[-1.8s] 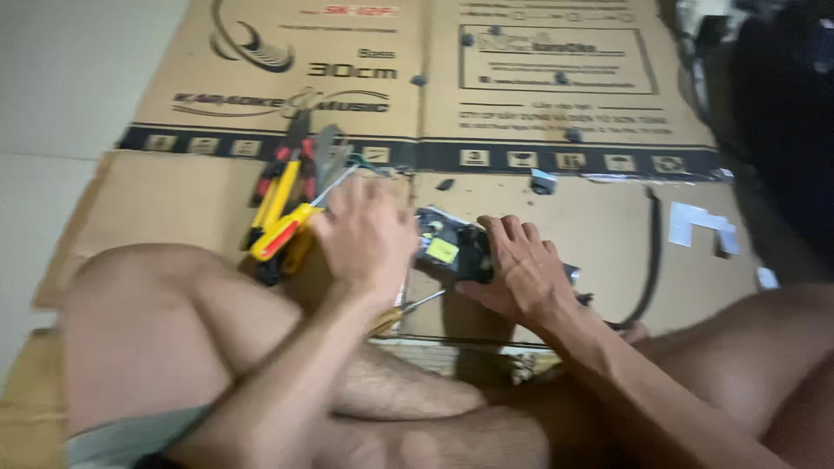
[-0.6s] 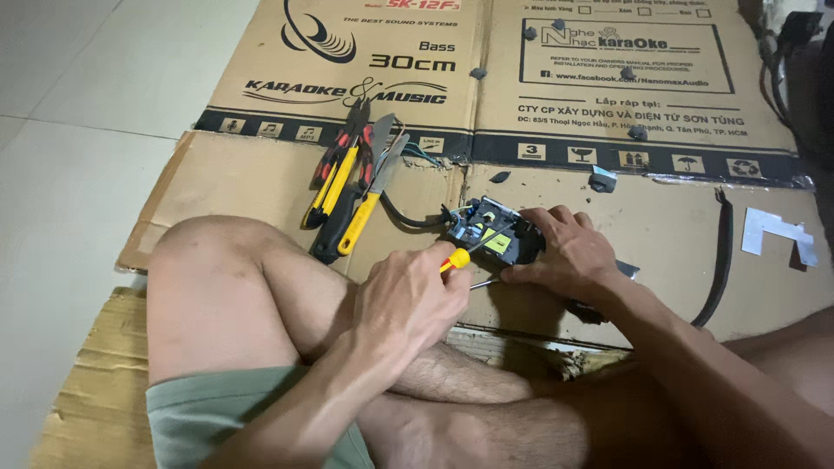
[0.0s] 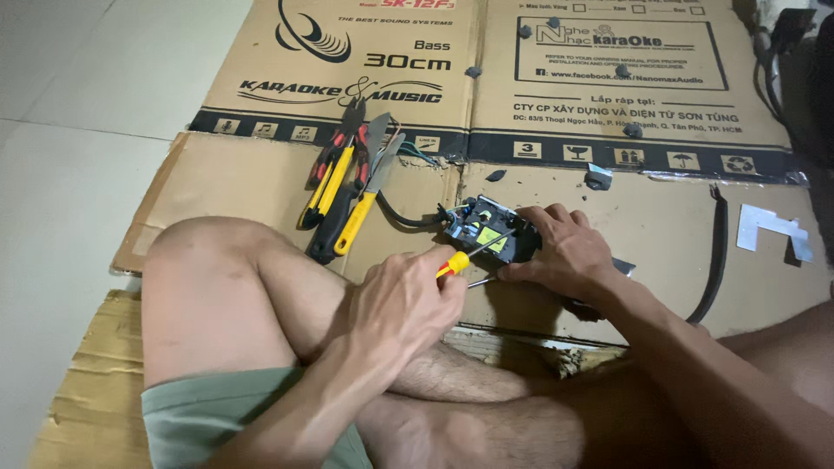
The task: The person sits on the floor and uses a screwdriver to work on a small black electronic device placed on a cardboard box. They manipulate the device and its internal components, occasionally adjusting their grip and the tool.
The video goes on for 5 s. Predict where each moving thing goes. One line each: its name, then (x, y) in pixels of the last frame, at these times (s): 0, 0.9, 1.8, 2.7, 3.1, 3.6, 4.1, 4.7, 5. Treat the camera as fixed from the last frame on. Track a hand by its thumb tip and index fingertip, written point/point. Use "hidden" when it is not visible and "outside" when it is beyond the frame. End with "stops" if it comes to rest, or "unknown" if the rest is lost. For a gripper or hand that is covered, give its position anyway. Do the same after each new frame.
left hand: (448, 277)/(454, 278) (447, 284)/(453, 268) (451, 287)/(457, 268) (453, 292)/(457, 278) (464, 287)/(460, 278) (449, 283)/(457, 243) (496, 259)/(471, 261) (456, 234)/(452, 252) (472, 275)/(465, 270)

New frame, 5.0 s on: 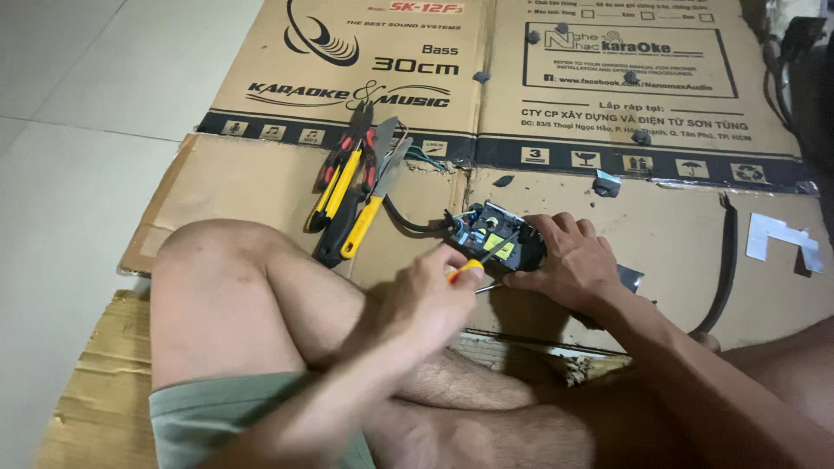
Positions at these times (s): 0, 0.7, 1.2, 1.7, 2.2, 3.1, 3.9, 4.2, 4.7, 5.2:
yellow and red screwdriver: (476, 266) (487, 285) (473, 259) (475, 259) (471, 260) (467, 258) (486, 279) (477, 272) (473, 268) (474, 265)
left hand: (481, 282)/(474, 277) (491, 306)/(473, 287) (472, 274)/(475, 266) (474, 277)/(483, 275) (464, 266)/(473, 264) (466, 283)/(471, 272) (487, 299)/(494, 281) (473, 286)/(482, 270) (469, 292)/(476, 273) (474, 287)/(476, 272)

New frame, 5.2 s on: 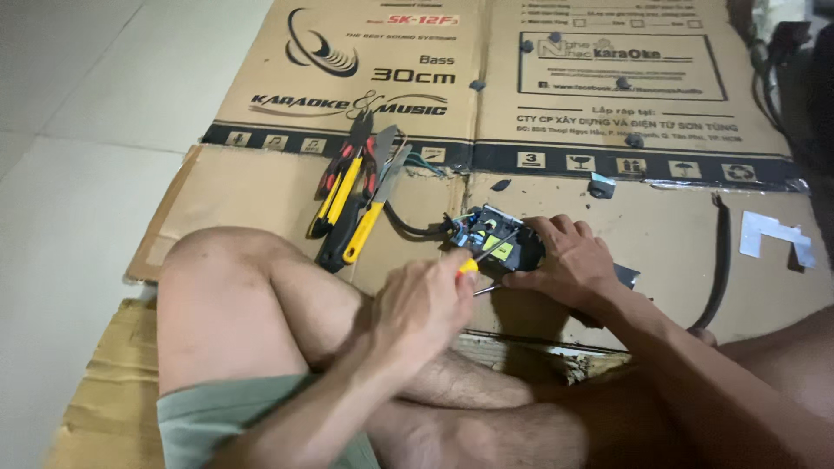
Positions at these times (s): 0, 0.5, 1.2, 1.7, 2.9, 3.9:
yellow and red screwdriver: (470, 264) (483, 279) (469, 231) (437, 235) (458, 204) (444, 224)
left hand: (471, 286)/(473, 272) (481, 294)/(486, 275) (472, 242)/(476, 234) (441, 247)/(446, 243) (457, 203)/(458, 208) (431, 234)/(440, 217)
right hand: (503, 280)/(527, 225) (506, 277)/(530, 226) (501, 279)/(528, 223) (528, 289)/(519, 223) (515, 275)/(534, 218) (513, 273)/(535, 217)

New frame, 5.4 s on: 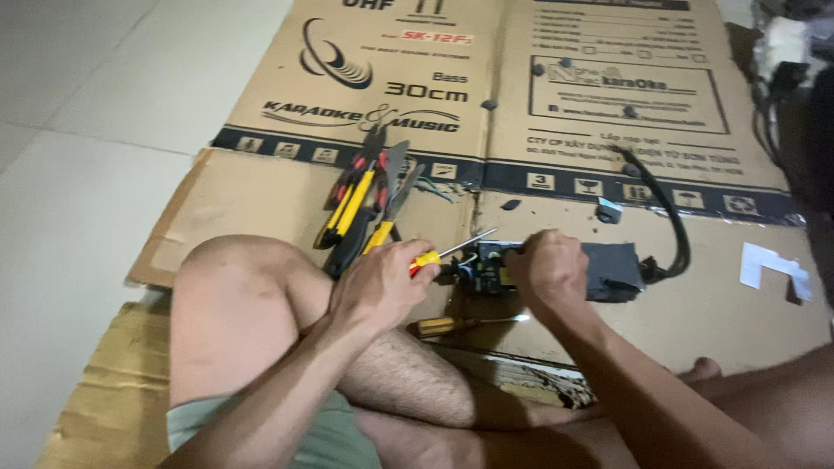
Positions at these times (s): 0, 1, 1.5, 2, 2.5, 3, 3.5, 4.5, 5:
yellow and red screwdriver: (437, 255) (435, 258) (445, 261) (443, 262) (446, 294) (419, 232) (408, 233) stops
black electronic device with cables: (554, 270) (555, 270) (556, 271) (556, 271) (550, 286) (554, 283) (561, 281) (540, 305) (538, 305)
amber-handled flat screwdriver: (467, 323) (467, 323) (467, 323) (467, 323) (467, 323) (467, 323) (471, 325) (471, 280) (472, 284)
left hand: (432, 269)/(433, 250) (436, 271)/(431, 253) (436, 269)/(429, 268) (436, 273)/(426, 270) (438, 304)/(446, 283) (418, 255)/(421, 226) (484, 363)/(467, 319) (467, 296)/(463, 308) (481, 272)/(475, 279)
right hand: (515, 256)/(521, 269) (544, 250)/(549, 257) (719, 328)/(692, 315) (660, 285)/(671, 259) (516, 308)/(545, 254) (522, 297)/(554, 255) (523, 289)/(557, 241) (502, 327)/(528, 274) (495, 325)/(526, 276)

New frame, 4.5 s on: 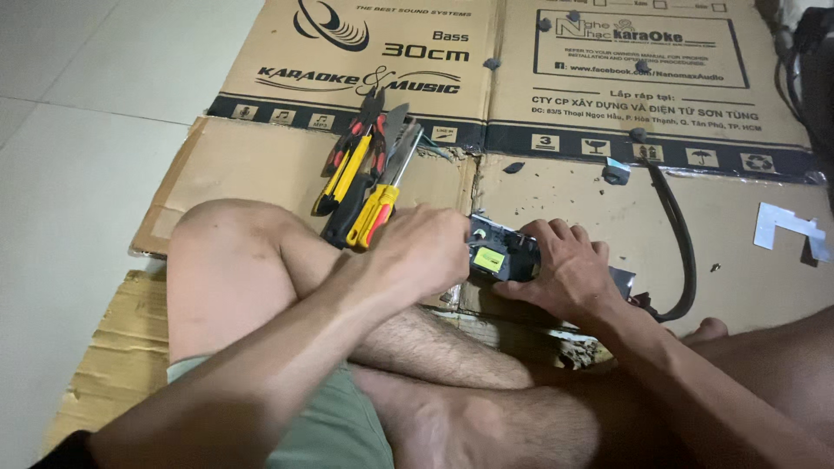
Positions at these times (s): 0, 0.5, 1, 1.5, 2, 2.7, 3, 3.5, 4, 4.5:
left hand: (460, 256)/(457, 269) (475, 231)/(470, 240) (489, 223)/(488, 230) (476, 280)/(483, 262) (475, 277)/(481, 273) (459, 257)/(471, 250) (477, 257)/(480, 270) (494, 237)/(482, 239) (491, 237)/(498, 228) (463, 258)/(477, 243)
right hand: (499, 289)/(526, 237) (492, 287)/(524, 238) (503, 288)/(525, 241) (495, 285)/(526, 237) (497, 285)/(528, 238) (511, 229)/(523, 230) (507, 286)/(539, 241) (501, 292)/(538, 242) (510, 297)/(536, 246) (497, 241)/(528, 220)

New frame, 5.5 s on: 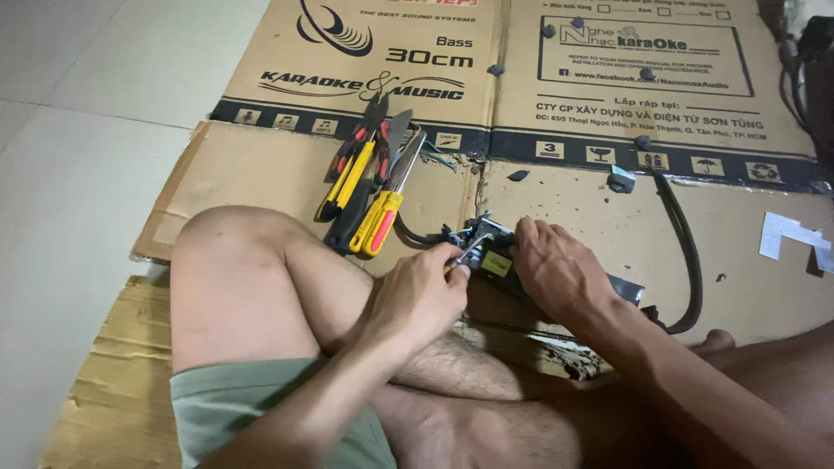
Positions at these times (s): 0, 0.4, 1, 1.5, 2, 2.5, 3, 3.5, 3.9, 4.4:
amber-handled flat screwdriver: (457, 262) (459, 257) (483, 217) (482, 238) (480, 259) (465, 247) (464, 243) (469, 246) (472, 248) (477, 253)
left hand: (458, 268)/(460, 257) (455, 266)/(460, 256) (470, 229)/(465, 231) (475, 252)/(477, 256) (482, 261)/(484, 258) (467, 250)/(471, 249) (460, 253)/(468, 253) (492, 243)/(486, 227) (472, 255)/(471, 258) (472, 253)/(479, 255)
right hand: (520, 250)/(524, 251) (555, 221)/(560, 217) (501, 299)/(534, 244) (501, 300)/(529, 249) (503, 292)/(536, 245) (492, 269)/(527, 226) (476, 255)/(506, 229) (489, 262)/(509, 238) (481, 254)/(507, 232) (499, 231)/(494, 211)

